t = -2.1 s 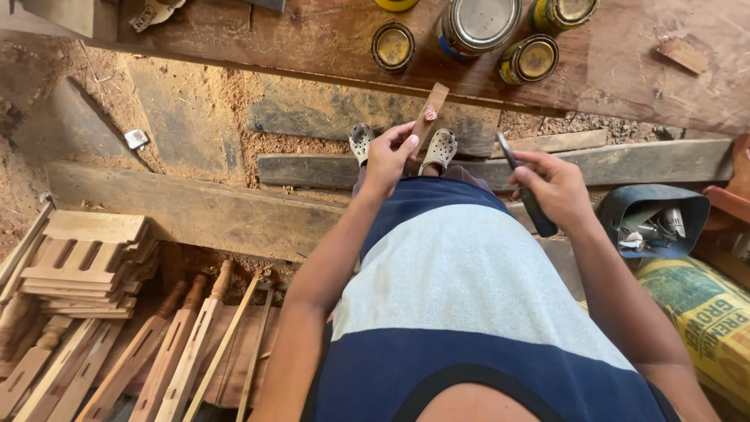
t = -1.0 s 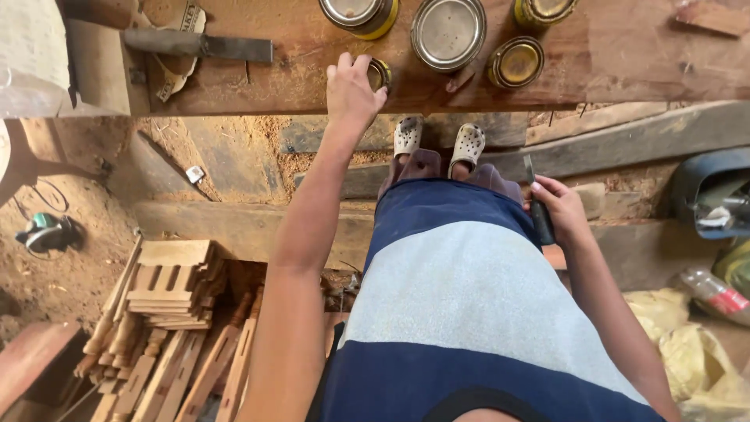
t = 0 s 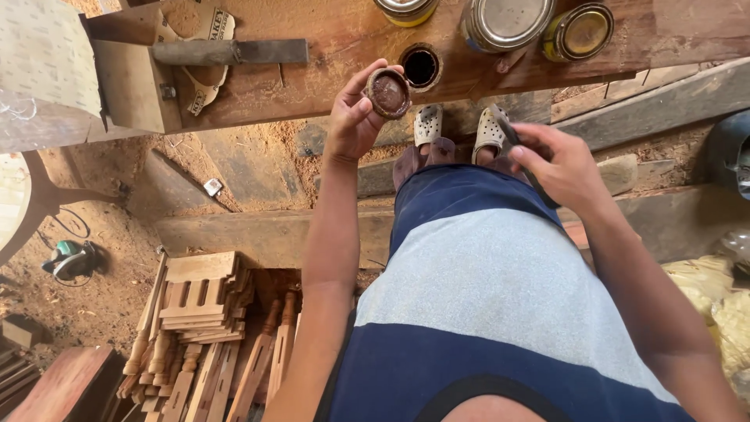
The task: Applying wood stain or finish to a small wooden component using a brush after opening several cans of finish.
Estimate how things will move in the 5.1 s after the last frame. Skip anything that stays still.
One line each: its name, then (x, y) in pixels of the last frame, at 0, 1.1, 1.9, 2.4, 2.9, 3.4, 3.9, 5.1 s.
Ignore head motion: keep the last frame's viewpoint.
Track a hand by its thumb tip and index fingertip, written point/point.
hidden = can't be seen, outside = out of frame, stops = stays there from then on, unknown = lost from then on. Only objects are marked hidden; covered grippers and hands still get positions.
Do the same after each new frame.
small wooden stick with putty: (511, 60) (511, 60) (511, 60) (511, 60) (511, 60) (511, 60) (501, 70) (498, 79)
narrow black-handled chisel: (526, 162) (443, 101) (446, 97) (446, 98) (457, 115) (534, 144) (517, 98) (521, 94)
small round gold can lid: (388, 93) (396, 118) (396, 117) (396, 119) (388, 88) (420, 70) stops
left hand: (369, 102)/(381, 61) (405, 125)/(386, 88) (403, 124)/(386, 90) (403, 125)/(387, 92) (407, 100)/(383, 65) (441, 95)/(437, 64) (475, 112)/(482, 86) (476, 111)/(484, 92)
right hand: (514, 152)/(509, 128) (433, 82)/(426, 77) (434, 76)/(430, 69) (434, 77)/(427, 72) (449, 106)/(441, 87) (528, 131)/(526, 114) (513, 105)/(511, 81) (518, 110)/(517, 90)

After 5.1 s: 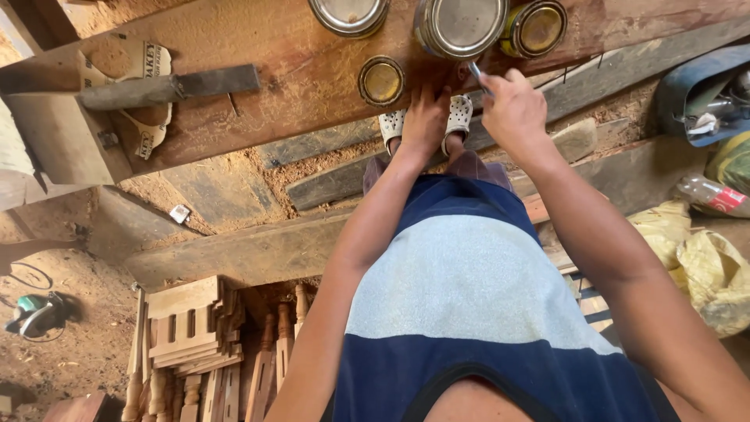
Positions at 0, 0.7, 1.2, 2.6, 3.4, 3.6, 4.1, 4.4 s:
narrow black-handled chisel: (486, 88) (489, 87) (487, 88) (496, 90) (491, 90) (488, 93) (485, 114) (491, 115)

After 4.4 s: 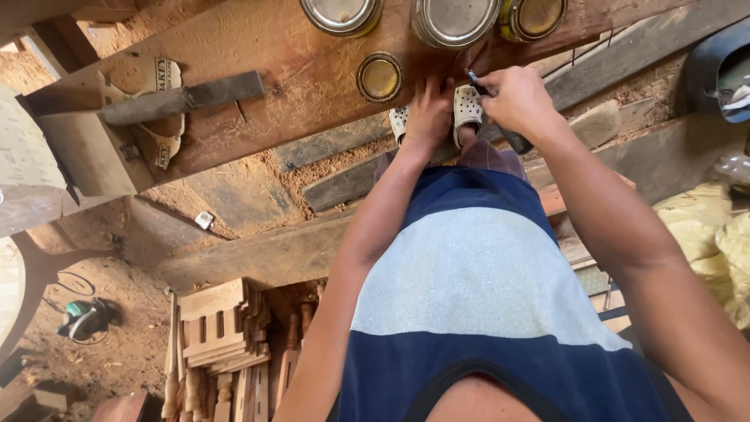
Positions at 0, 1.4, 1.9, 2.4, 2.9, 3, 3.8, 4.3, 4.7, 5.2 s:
narrow black-handled chisel: (492, 105) (503, 114) (494, 88) (489, 88) (530, 130) (533, 136) (499, 146) (413, 117) (399, 108) (402, 108)
small round gold can lid: (379, 77) (379, 77) (379, 77) (379, 77) (379, 77) (379, 77) (361, 78) (357, 116) (361, 120) (363, 122)
left hand: (445, 101)/(450, 77) (455, 95)/(451, 82) (452, 94)/(447, 83) (450, 92)/(446, 83) (442, 91)/(441, 79) (440, 95)/(441, 73) (374, 95)/(353, 76) (365, 123)/(340, 91) (374, 129)/(352, 97) (377, 131)/(357, 99)
right hand: (482, 97)/(480, 75) (496, 97)/(487, 88) (488, 90)/(483, 69) (490, 89)/(485, 77) (522, 109)/(516, 107) (526, 117)/(520, 116) (490, 134)/(484, 122) (400, 106)/(390, 95) (384, 89)/(379, 84) (387, 89)/(381, 81)

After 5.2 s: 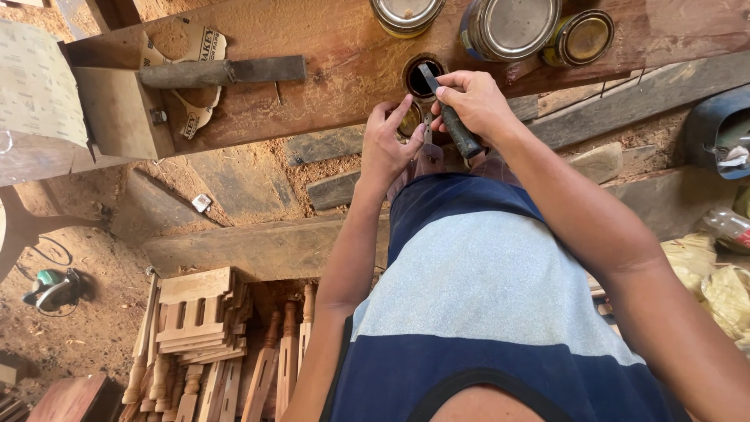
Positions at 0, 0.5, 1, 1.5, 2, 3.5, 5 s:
small wooden stick with putty: (521, 70) (521, 70) (521, 70) (521, 70) (521, 70) (509, 78) (505, 85)
narrow black-handled chisel: (449, 111) (451, 118) (453, 113) (500, 135) (564, 149) (530, 106) (532, 123)
small round gold can lid: (408, 120) (408, 122) (408, 121) (414, 84) (432, 79) stops
left hand: (422, 129)/(408, 96) (423, 130)/(408, 96) (423, 131)/(409, 96) (427, 102)/(411, 61) (455, 107)/(452, 71) (481, 107)/(489, 83) (483, 106)/(490, 84)
right hand: (439, 90)/(432, 83) (441, 98)/(431, 91) (443, 92)/(434, 84) (492, 124)/(482, 103) (557, 131)/(555, 111) (525, 110)/(529, 91) (519, 116)/(524, 97)

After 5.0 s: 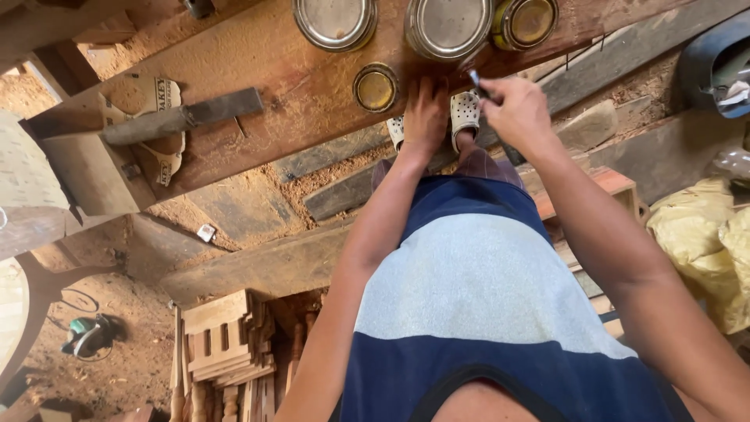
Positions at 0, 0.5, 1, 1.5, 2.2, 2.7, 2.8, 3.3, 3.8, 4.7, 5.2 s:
small wooden stick with putty: (461, 69) (461, 69) (461, 63) (461, 76) (462, 73) (464, 80) (470, 94) (491, 107) (489, 120) (459, 104) (449, 76)
narrow black-handled chisel: (492, 105) (495, 95) (488, 94) (508, 109) (486, 94) (503, 129) (519, 158) (540, 172) (538, 165) (546, 182) (537, 186)
left hand: (443, 95)/(444, 72) (442, 101)/(444, 80) (443, 99)/(444, 76) (453, 96)/(447, 74) (454, 96)/(442, 81) (453, 108)/(443, 90) (454, 123)/(445, 103) (476, 142)/(465, 118) (477, 150)/(467, 124) (460, 130)/(447, 121) (445, 104)/(422, 87)
right hand: (477, 101)/(480, 80) (480, 101)/(482, 80) (477, 101)/(481, 80) (494, 86)/(487, 71) (483, 100)/(478, 81) (493, 129)/(490, 111) (507, 146)/(503, 126) (538, 158)/(525, 140) (532, 149)/(518, 137) (538, 162)/(529, 151) (527, 171)/(524, 157)

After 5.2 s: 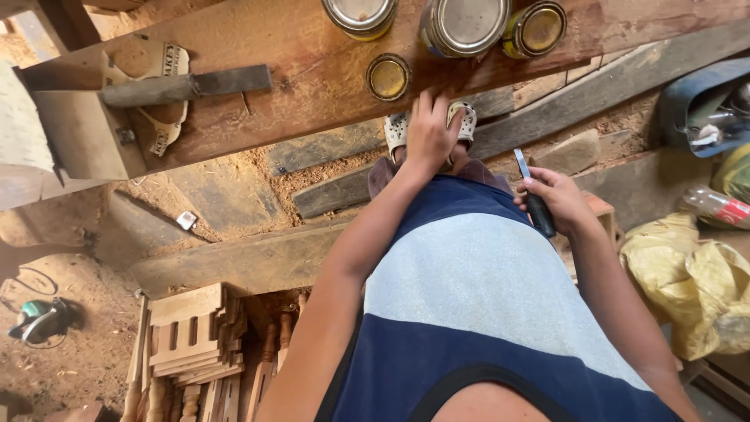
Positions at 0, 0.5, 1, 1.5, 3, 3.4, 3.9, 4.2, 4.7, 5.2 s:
small wooden stick with putty: (465, 76) (474, 67) (474, 67) (474, 67) (474, 67) (474, 67) (474, 67) (474, 67) (476, 69) (549, 124)
narrow black-handled chisel: (533, 196) (490, 148) (415, 114) (415, 110) (416, 101) (418, 115) (470, 149) (495, 153) (561, 176) (694, 178)
small round gold can lid: (388, 77) (374, 78) (368, 117) (368, 116) (364, 113) (363, 113) (378, 84) (392, 76) stops
left hand: (455, 106)/(436, 87) (393, 93)/(363, 64) (387, 133)/(365, 93) (386, 134)/(369, 94) (385, 131)/(371, 95) (385, 132)/(371, 95) (398, 103)/(377, 68) (408, 99)/(395, 61) (458, 103)/(445, 83) (522, 147)/(511, 138)
right hand: (525, 180)/(522, 167) (478, 143)/(470, 123) (401, 99)/(392, 91) (401, 95)/(392, 88) (402, 109)/(404, 75) (406, 119)/(401, 89) (463, 146)/(451, 125) (487, 148)/(478, 125) (557, 162)/(555, 139) (694, 166)/(692, 148)

